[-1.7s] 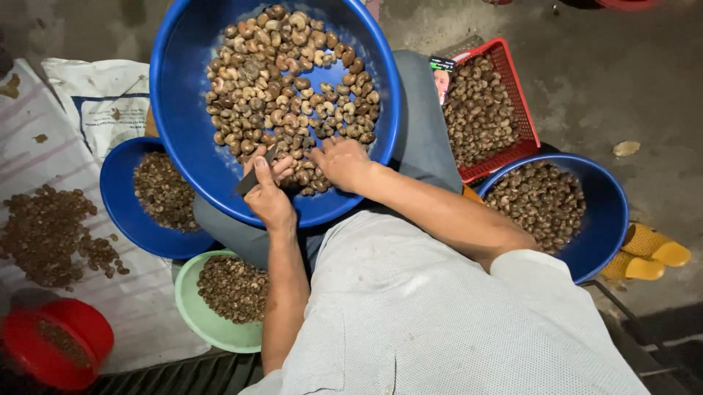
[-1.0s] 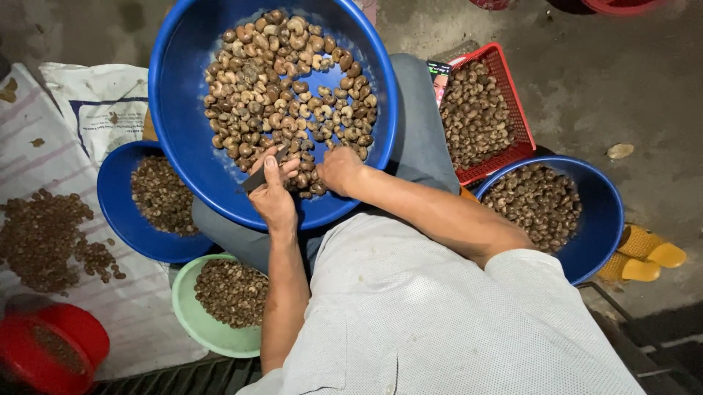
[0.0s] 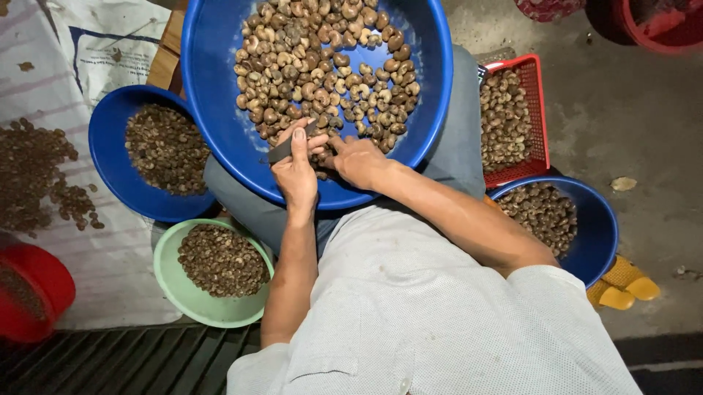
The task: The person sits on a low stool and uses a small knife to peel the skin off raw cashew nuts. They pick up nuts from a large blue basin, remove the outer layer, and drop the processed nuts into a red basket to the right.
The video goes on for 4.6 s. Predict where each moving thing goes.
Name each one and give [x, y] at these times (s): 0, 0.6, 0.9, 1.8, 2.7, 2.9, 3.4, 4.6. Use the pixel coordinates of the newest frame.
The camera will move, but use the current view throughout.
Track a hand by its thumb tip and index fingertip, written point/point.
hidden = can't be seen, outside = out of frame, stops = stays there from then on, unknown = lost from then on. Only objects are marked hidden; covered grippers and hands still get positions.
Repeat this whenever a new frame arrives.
small dark knife: [290, 144] [307, 143] [309, 145] [311, 152] [308, 154] [307, 154] [306, 155] [305, 149]
left hand: [296, 132]/[304, 120] [310, 136]/[322, 123] [316, 138]/[327, 127] [328, 140]/[337, 132] [324, 140]/[331, 130] [322, 141]/[331, 130] [322, 141]/[331, 129] [313, 141]/[322, 131]
right hand: [345, 165]/[332, 162] [351, 118]/[340, 106] [345, 130]/[340, 104] [347, 137]/[339, 116] [349, 138]/[341, 118] [350, 137]/[338, 121] [350, 134]/[336, 121] [522, 135]/[513, 139]

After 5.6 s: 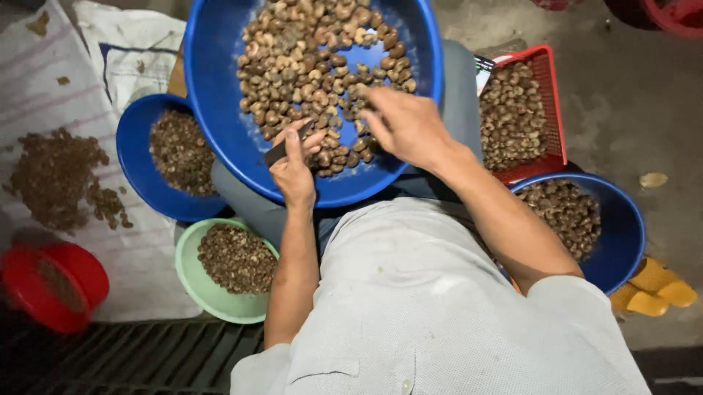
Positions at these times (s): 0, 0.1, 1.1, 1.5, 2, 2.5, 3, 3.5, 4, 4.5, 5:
left hand: [288, 132]/[301, 123] [283, 134]/[298, 121] [283, 129]/[299, 116] [282, 137]/[295, 121] [309, 142]/[321, 128] [299, 142]/[318, 131] [310, 141]/[321, 129] [302, 139]/[313, 126] [308, 144]/[317, 130] stops
right hand: [367, 113]/[359, 94] [354, 131]/[351, 124] [366, 160]/[364, 148] [334, 121]/[322, 115] [345, 118]/[330, 105] [342, 125]/[329, 108] [341, 132]/[331, 111] [334, 132]/[325, 114] [338, 126]/[325, 112] [338, 127]/[325, 110] [337, 133]/[327, 112]

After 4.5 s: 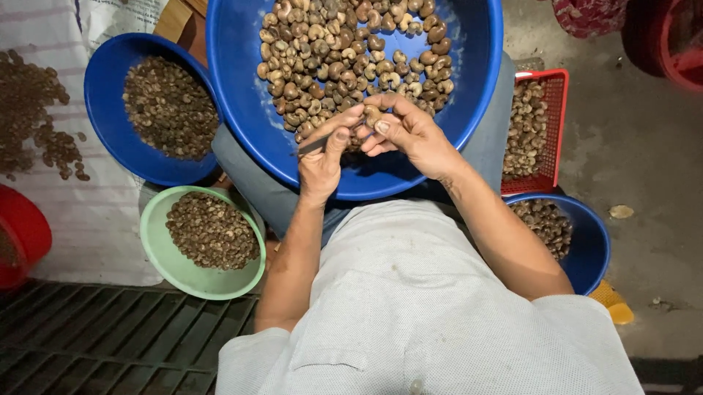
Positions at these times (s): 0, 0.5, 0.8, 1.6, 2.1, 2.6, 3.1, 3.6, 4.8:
small dark knife: [326, 140] [327, 142] [327, 142] [330, 146] [325, 143] [330, 144] [324, 131] [320, 132] [299, 129]
left hand: [345, 129]/[355, 117] [350, 129]/[359, 117] [349, 128]/[358, 116] [355, 133]/[364, 119] [347, 130]/[357, 116] [352, 131]/[361, 120] [331, 123]/[345, 113] [331, 121]/[345, 110] [307, 119]/[318, 105]
right hand: [381, 122]/[367, 100] [376, 127]/[368, 102] [378, 123]/[367, 101] [379, 125]/[363, 104] [379, 126]/[361, 104] [384, 124]/[365, 108] [546, 132]/[538, 135] [548, 209]/[555, 204] [362, 146]/[368, 131]

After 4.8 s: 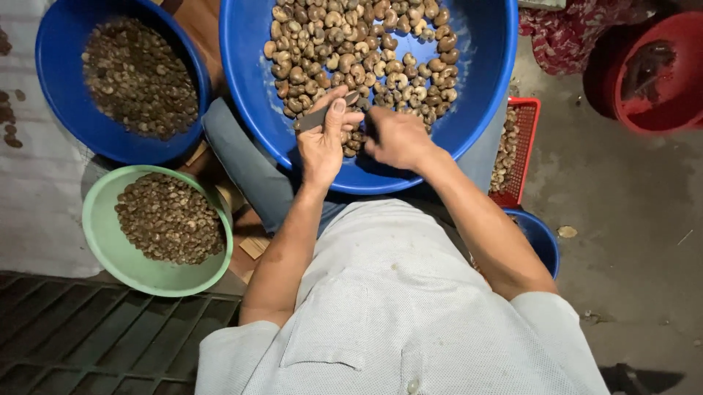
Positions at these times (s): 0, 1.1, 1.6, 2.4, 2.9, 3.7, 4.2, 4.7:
small dark knife: [324, 113] [346, 131] [348, 131] [342, 129] [348, 134] [347, 133] [344, 130] [349, 134]
left hand: [336, 104]/[346, 91] [376, 124]/[385, 114] [375, 124]/[385, 113] [363, 120]/[374, 110] [374, 126]/[383, 114] [372, 125]/[382, 113] [366, 123]/[377, 111] [377, 129]/[387, 118]
right hand: [371, 142]/[378, 128] [388, 126]/[389, 102] [393, 124]/[394, 106] [393, 122]/[395, 108] [393, 124]/[400, 108] [401, 117]/[399, 103] [395, 126]/[396, 104] [389, 130]/[392, 102]

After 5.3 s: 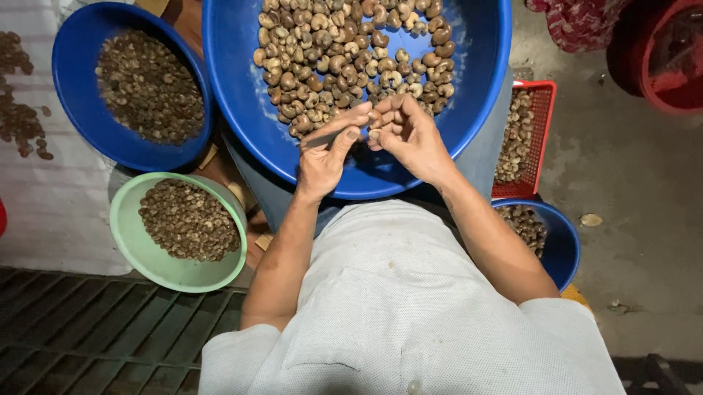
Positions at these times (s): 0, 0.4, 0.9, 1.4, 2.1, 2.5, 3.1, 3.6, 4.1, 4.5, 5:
small dark knife: [332, 136] [324, 131] [333, 130] [331, 130] [334, 150] [337, 145] [335, 143] [334, 142] [344, 145] [351, 148] [349, 150]
cashew nut: [373, 118] [396, 115] hidden hidden hidden hidden hidden hidden hidden hidden hidden
left hand: [356, 127]/[366, 116] [346, 122]/[358, 112] [344, 120]/[358, 110] [347, 116]/[355, 108] [349, 134]/[351, 123] [351, 130]/[351, 121] [348, 129]/[349, 120] [350, 127]/[350, 119] [361, 130]/[366, 121] [373, 134]/[377, 126] [369, 140]/[372, 130]
right hand: [376, 132]/[379, 106] [396, 124]/[401, 103] [522, 196]/[529, 193] [533, 202]/[556, 198] [484, 113]/[495, 108] [479, 103]/[478, 108] [496, 104]/[488, 111] [493, 116]/[482, 122] [556, 101]/[545, 99] [427, 92]/[431, 88] [392, 58]/[385, 53]

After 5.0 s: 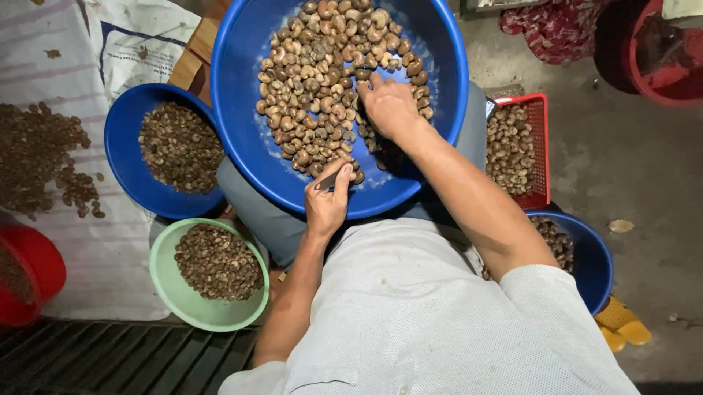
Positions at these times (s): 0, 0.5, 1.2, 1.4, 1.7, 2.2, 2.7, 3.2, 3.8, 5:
small dark knife: [332, 179] [316, 175] [310, 164] [312, 167] [319, 167] [318, 170] [314, 171] [316, 169] [326, 170] [315, 170]
left hand: [347, 168]/[351, 159] [325, 163]/[333, 156] [317, 154]/[326, 141] [318, 157]/[329, 144] [329, 157]/[340, 144] [332, 159]/[341, 149] [327, 159]/[338, 148] [327, 158]/[339, 148] [336, 161]/[349, 153] [328, 158]/[342, 150]
right hand: [372, 96]/[366, 93] [364, 108]/[362, 102] [351, 153]/[349, 137] [355, 151]/[353, 140] [359, 156]/[359, 136] [362, 152]/[355, 136] [362, 156]/[355, 140] [360, 160]/[357, 138] stops

